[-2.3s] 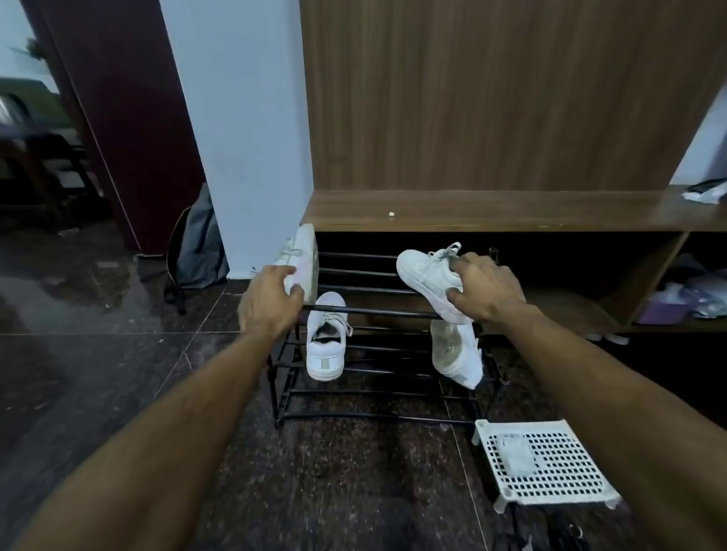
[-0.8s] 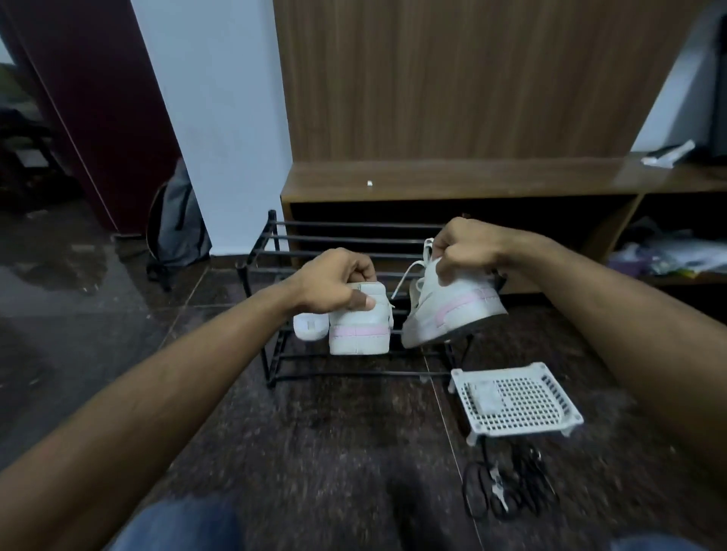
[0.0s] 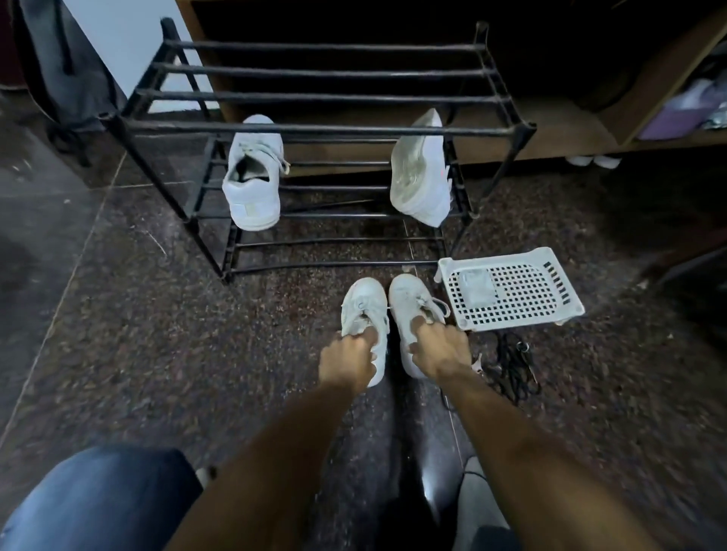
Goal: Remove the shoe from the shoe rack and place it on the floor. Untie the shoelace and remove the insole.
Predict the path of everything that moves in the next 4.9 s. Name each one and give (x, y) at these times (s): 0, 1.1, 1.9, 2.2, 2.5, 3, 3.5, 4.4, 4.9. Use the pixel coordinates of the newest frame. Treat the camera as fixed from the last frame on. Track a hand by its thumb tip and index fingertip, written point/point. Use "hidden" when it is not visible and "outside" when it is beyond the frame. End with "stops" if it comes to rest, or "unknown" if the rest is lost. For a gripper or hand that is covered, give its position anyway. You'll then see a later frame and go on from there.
off-white sneaker with pink insole: (365, 324) (371, 310) stops
white lace-up sneaker: (254, 173) (254, 173) (252, 164) (252, 162) (250, 165) (252, 237) (256, 356) (258, 313) (252, 322)
white lace-up sneaker: (420, 170) (420, 170) (410, 164) (395, 168) (375, 164) (354, 236) (322, 358) (306, 310) (302, 317)
left hand: (369, 350)/(368, 336) (316, 240)/(322, 234) (262, 206)/(256, 182) (265, 215)/(256, 187) (267, 208)/(260, 188) (291, 276)/(285, 242) (283, 374)/(279, 346) (277, 368)/(280, 350) (259, 368)/(265, 357)
right hand: (410, 343)/(419, 326) (433, 220)/(434, 219) (422, 187)/(437, 204) (390, 176)/(402, 193) (365, 183)/(385, 184) (337, 244)/(355, 198) (314, 358)/(329, 328) (302, 366)/(310, 354) (306, 364)/(302, 362)

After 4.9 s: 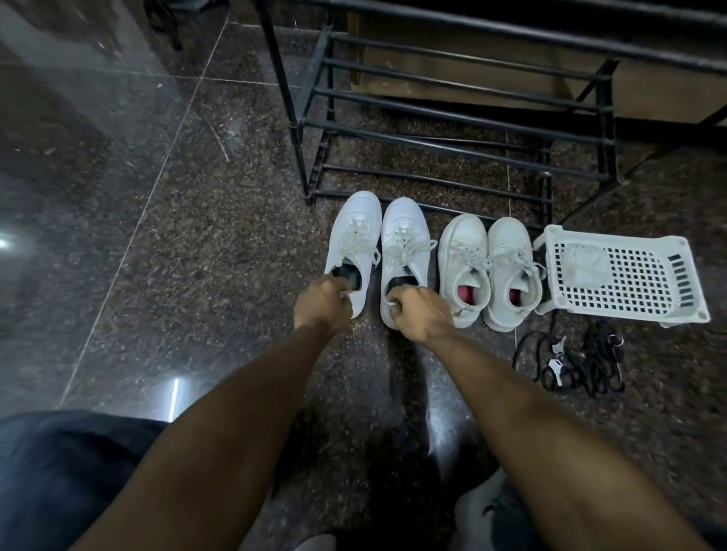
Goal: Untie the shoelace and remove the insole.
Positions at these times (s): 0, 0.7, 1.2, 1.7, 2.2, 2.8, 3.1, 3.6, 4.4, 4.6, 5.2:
white lace-up sneaker: (353, 250) (352, 246) (349, 245) (351, 248) (348, 246) (349, 252) (342, 264) (343, 303) (343, 326) (347, 332) (348, 324)
black insole: (346, 276) (347, 281) (342, 273) (346, 280) (347, 275) (347, 285) (344, 294) (337, 336) (348, 372) (356, 368) (368, 349)
left hand: (344, 298)/(349, 287) (354, 251)/(343, 248) (330, 162)/(333, 163) (338, 265)/(340, 254) (342, 266)/(340, 250) (337, 255)/(331, 257) (325, 267)/(319, 271) (316, 312)/(318, 305) (347, 346)/(341, 343) (350, 332)/(346, 328) (359, 330)/(355, 332)
right hand: (393, 305)/(386, 301) (370, 271)/(368, 269) (370, 272)/(368, 268) (358, 263)/(360, 255) (359, 224)/(358, 222) (354, 262)/(367, 257) (369, 278)/(374, 275) (369, 330)/(368, 331) (370, 352)/(373, 362) (380, 349)/(382, 346) (355, 376)/(379, 351)

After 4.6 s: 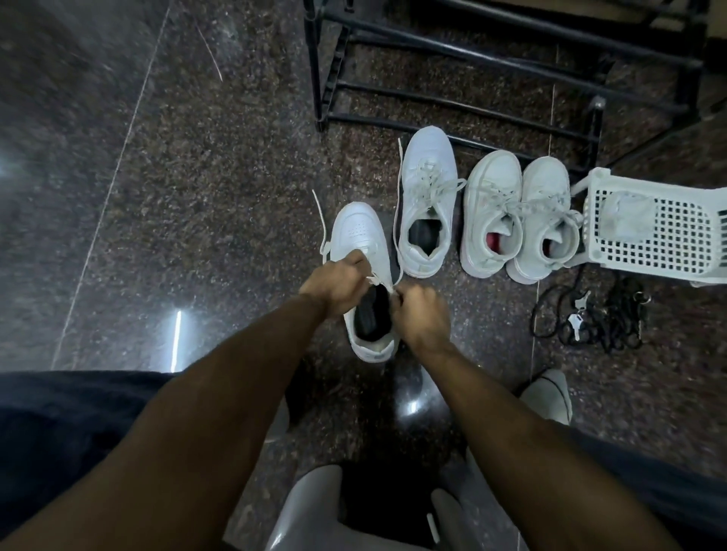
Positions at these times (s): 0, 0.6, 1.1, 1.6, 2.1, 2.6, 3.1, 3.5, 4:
white lace-up sneaker: (365, 277) (364, 269) (368, 271) (371, 279) (374, 282) (373, 282) (369, 281) (369, 269) (339, 205)
black insole: (371, 315) (382, 295) (383, 293) (385, 317) (393, 322) (404, 345) (414, 362) (408, 343) (401, 333)
left hand: (367, 277)/(361, 273) (375, 276)/(370, 277) (378, 276)/(375, 280) (377, 287)/(376, 286) (380, 289)/(379, 290) (381, 289)/(376, 288) (379, 293)/(354, 290) (357, 268)/(345, 267) (323, 198)/(315, 200)
right hand: (398, 297)/(399, 293) (369, 322)/(394, 298) (382, 303)/(392, 297) (388, 310)/(384, 316) (394, 320)/(406, 330) (413, 344)/(424, 348) (384, 366)/(420, 326) (373, 343)/(403, 320) (394, 363)/(407, 332)

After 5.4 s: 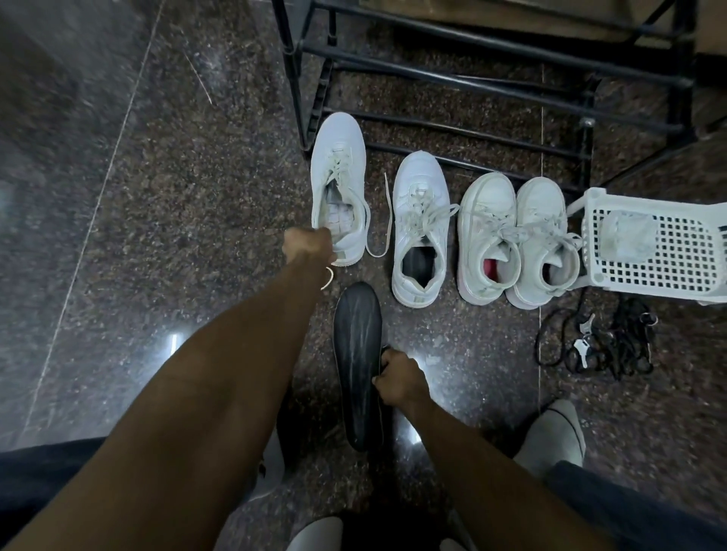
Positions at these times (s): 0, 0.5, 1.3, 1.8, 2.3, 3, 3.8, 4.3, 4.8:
white lace-up sneaker: (340, 190) (337, 188) (331, 223) (344, 230) stops
white lace-up sneaker: (420, 229) (420, 229) (420, 229) (426, 294) (425, 304) stops
black insole: (359, 362) (362, 342) (383, 389) stops
black insole: (418, 264) (418, 264) (418, 264) (424, 343) (416, 352) stops
left hand: (323, 238)/(325, 243) (324, 237)/(324, 236) (311, 255)/(296, 262) (415, 320)/(414, 306) (433, 313)/(423, 316) (417, 328)/(413, 311) (413, 325)/(425, 301) (426, 254)/(430, 270) (415, 180)/(425, 162)
right hand: (376, 379)/(373, 370) (384, 361)/(382, 345) (418, 297)/(418, 285) (408, 378)/(415, 377) (443, 351)/(449, 344) (435, 327)/(447, 320) (448, 333)/(449, 330) (446, 327)/(448, 323) (436, 316)/(432, 308)

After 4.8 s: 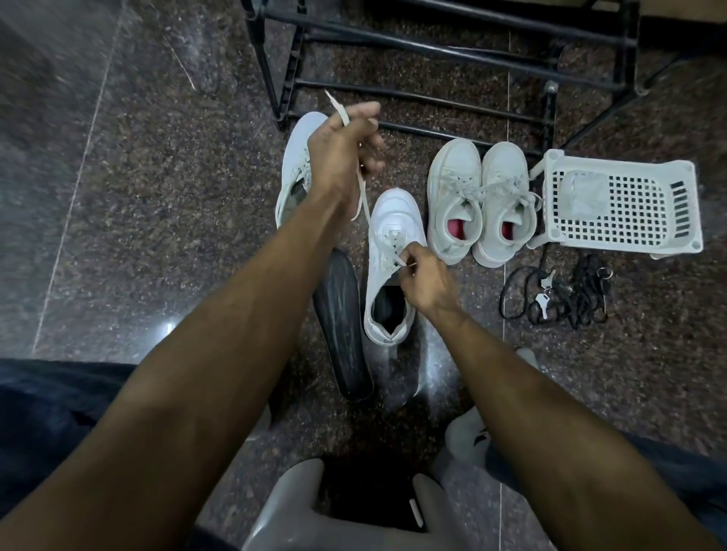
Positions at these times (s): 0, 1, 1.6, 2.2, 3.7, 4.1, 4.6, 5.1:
black insole: (389, 307) (391, 305) (396, 312) (394, 303) (393, 298) (396, 288) stops
left hand: (369, 135)/(377, 117) (362, 284)/(354, 275) (387, 287)/(388, 272) (393, 261)/(391, 262) stops
right hand: (402, 272)/(398, 264) (424, 286)/(430, 289) (410, 291)/(410, 281) (416, 292)/(417, 284) (399, 313)/(401, 311) (386, 290)/(396, 297) (386, 295)/(413, 302) (387, 292)/(401, 300)

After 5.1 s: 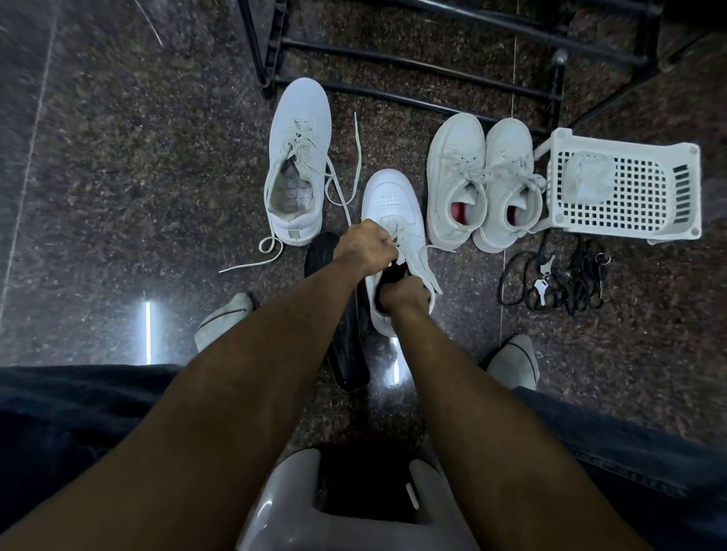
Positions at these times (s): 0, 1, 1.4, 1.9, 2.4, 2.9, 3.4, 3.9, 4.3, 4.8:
white lace-up sneaker: (395, 248) (394, 253) (394, 252) (396, 254) (394, 250) (383, 229) (377, 164) (378, 158) stops
black insole: (346, 324) (346, 324) (346, 324) (346, 324) (346, 324) (346, 324) (346, 324) (337, 308) (325, 314) (342, 345)
black insole: (392, 276) (404, 301) (417, 339) (432, 339) (457, 368) (451, 389) (420, 337) (392, 318) (373, 318) (380, 333)
left hand: (392, 252)/(394, 252) (387, 261)/(388, 261) (389, 260)/(387, 259) (397, 258)/(393, 260) (396, 287)/(372, 262) (357, 262)/(345, 260) (354, 188)/(348, 185) (320, 287)/(301, 283) (309, 302)/(292, 300) (439, 228)/(452, 209)
right hand: (385, 279)/(399, 287) (412, 295)/(413, 291) (435, 357)/(442, 355) (400, 348)/(434, 317) (422, 378)/(459, 331) (438, 403)/(455, 355) (405, 348)/(442, 308) (398, 321)/(419, 306) (384, 322)/(392, 310) (500, 240)/(508, 228)

